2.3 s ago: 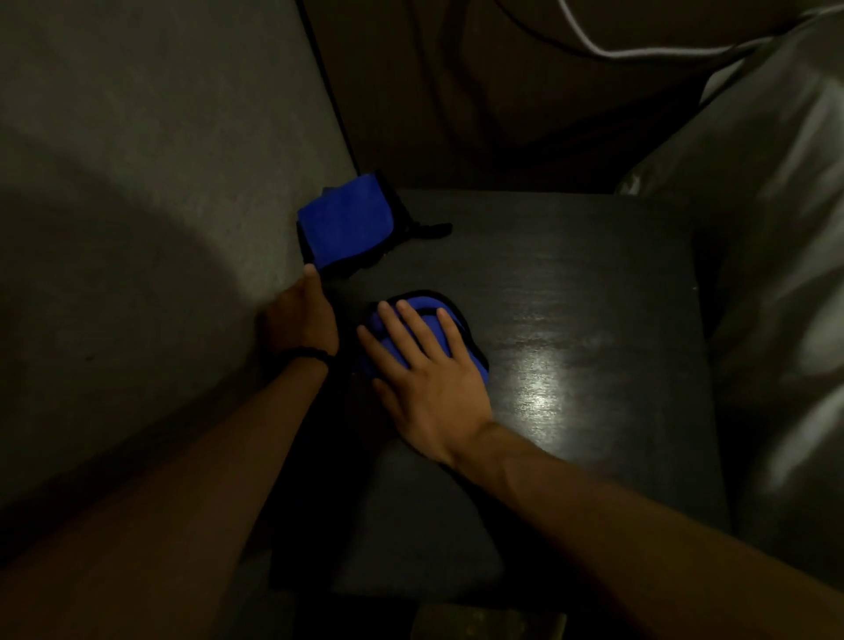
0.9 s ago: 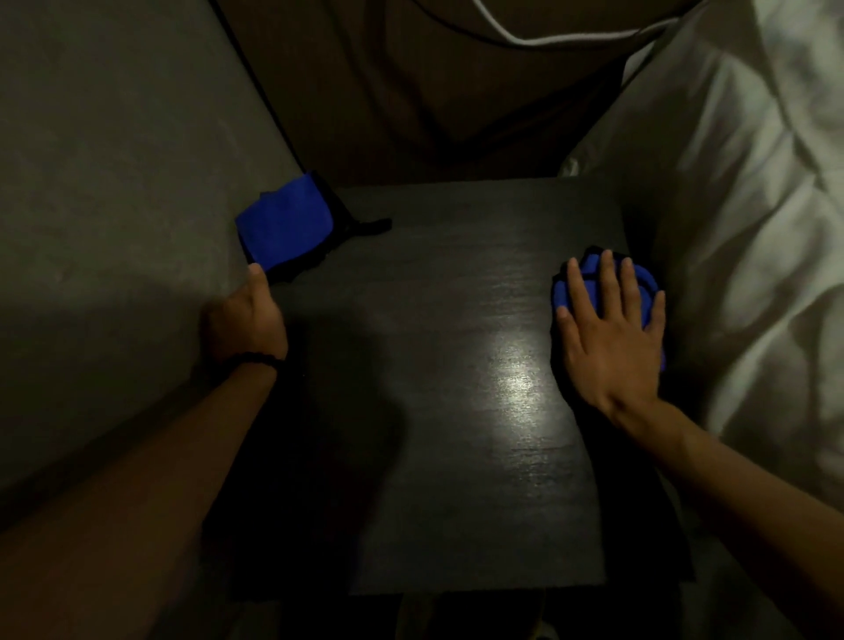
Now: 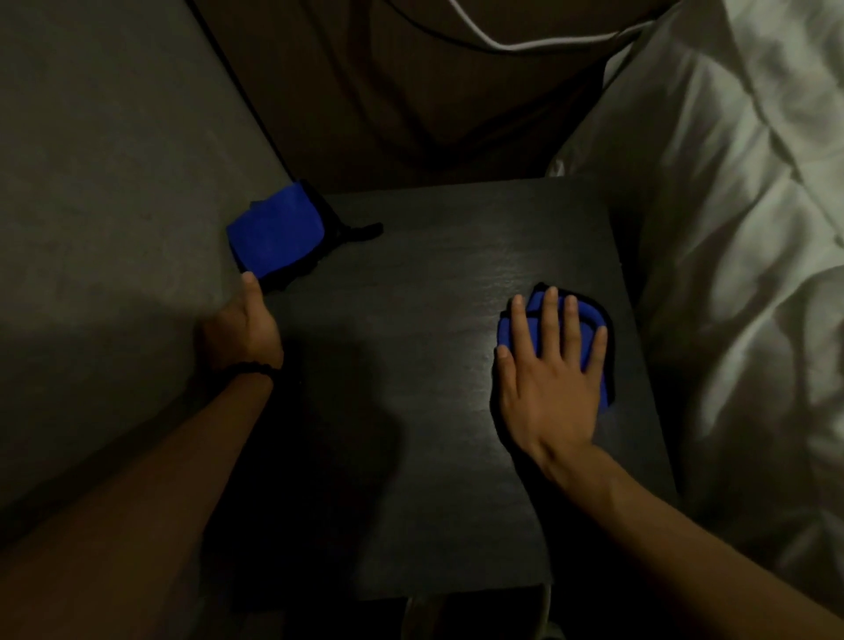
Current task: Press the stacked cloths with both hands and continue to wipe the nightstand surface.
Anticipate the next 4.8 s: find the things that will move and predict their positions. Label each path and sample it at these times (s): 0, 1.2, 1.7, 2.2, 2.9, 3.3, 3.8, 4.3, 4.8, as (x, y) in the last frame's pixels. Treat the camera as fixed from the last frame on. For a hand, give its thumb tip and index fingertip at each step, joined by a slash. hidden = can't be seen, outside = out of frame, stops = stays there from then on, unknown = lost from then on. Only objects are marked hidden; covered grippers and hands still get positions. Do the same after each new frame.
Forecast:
blue cloth with black trim: (555, 346) (347, 362) (321, 377) (333, 395) (417, 412) (474, 394) (545, 372) (593, 379) (613, 405)
left hand: (236, 274)/(232, 280) (243, 277)/(264, 300) (277, 290)/(247, 285) (271, 294)/(246, 295) (246, 321)/(249, 314) (249, 297)/(265, 316) (258, 300)/(241, 310) (258, 303)/(241, 324) (257, 302)/(233, 316)
right hand: (505, 346)/(526, 298) (292, 395)/(289, 340) (263, 415)/(262, 362) (287, 453)/(271, 407) (382, 462)/(360, 408) (436, 440)/(418, 385) (500, 402)/(491, 350) (550, 389)/(555, 336) (566, 405)/(586, 355)

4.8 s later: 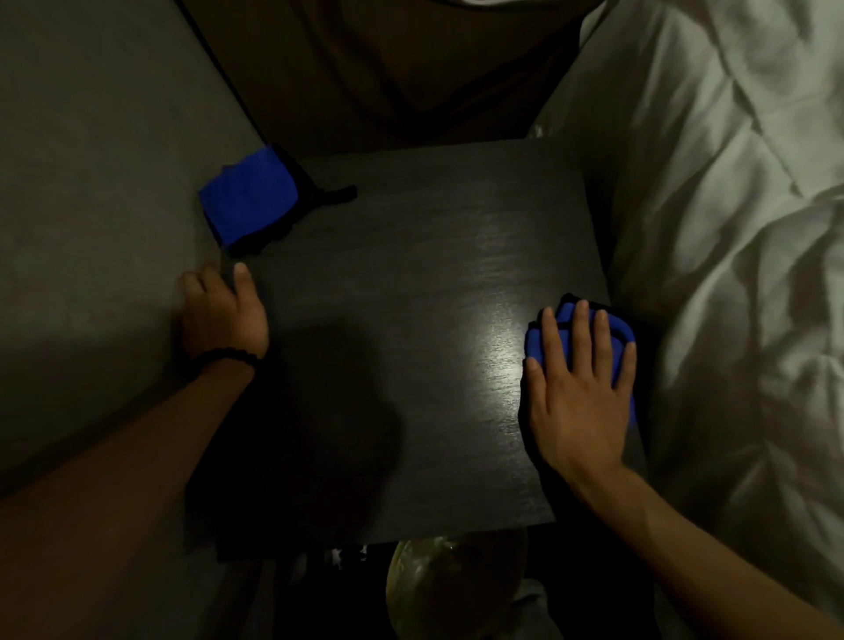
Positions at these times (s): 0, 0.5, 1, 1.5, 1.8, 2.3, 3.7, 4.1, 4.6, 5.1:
blue cloth with black trim: (582, 359) (537, 405) (439, 395) (340, 386) (311, 388) (276, 424) (419, 432) (507, 426) (606, 448) (521, 484)
left hand: (231, 266)/(208, 281) (233, 266)/(219, 287) (226, 265)/(222, 277) (247, 269)/(223, 274) (254, 269)/(215, 267) (251, 270)/(222, 269) (253, 271)/(220, 275) (253, 271)/(214, 271) (253, 270)/(191, 268) (249, 273)/(199, 280)
right hand: (536, 360)/(557, 313) (486, 407)/(515, 357) (387, 407)/(407, 353) (284, 417)/(289, 356) (253, 426)/(252, 371) (217, 474)/(200, 417) (388, 473)/(362, 424) (468, 457)/(447, 405) (558, 458)/(556, 403) (474, 514)/(468, 452)

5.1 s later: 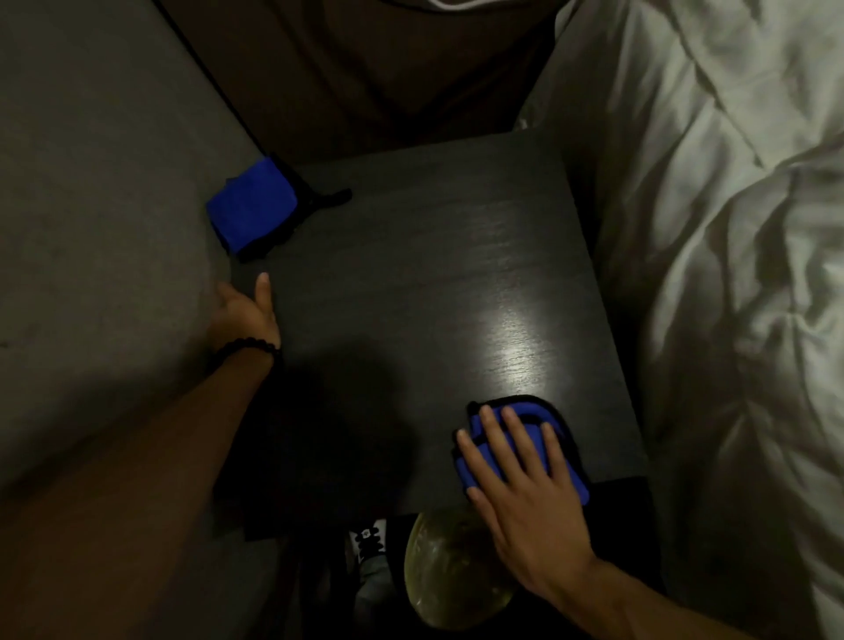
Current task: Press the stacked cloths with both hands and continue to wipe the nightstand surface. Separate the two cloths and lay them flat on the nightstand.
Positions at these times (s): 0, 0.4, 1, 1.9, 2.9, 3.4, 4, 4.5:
blue cloth with black trim: (520, 454) (384, 451) (293, 461) (329, 320) (275, 191) (245, 188) (267, 194) (274, 194)
blue cloth with black trim: (259, 206) (259, 206) (259, 206) (258, 198) (229, 105) (336, 132) (370, 189) (370, 189)
left hand: (257, 276)/(212, 285) (257, 275)/(230, 293) (259, 273)/(235, 292) (236, 204)/(219, 208) (197, 107)/(221, 92) (299, 115)/(314, 110) (309, 192)/(289, 151) (317, 186)/(299, 153)
right hand: (479, 487)/(471, 430) (343, 504)/(327, 449) (250, 517)/(228, 468) (359, 338)/(367, 319) (287, 197)/(311, 172) (370, 73)/(351, 115) (359, 172)/(371, 121) (326, 197)/(332, 155)

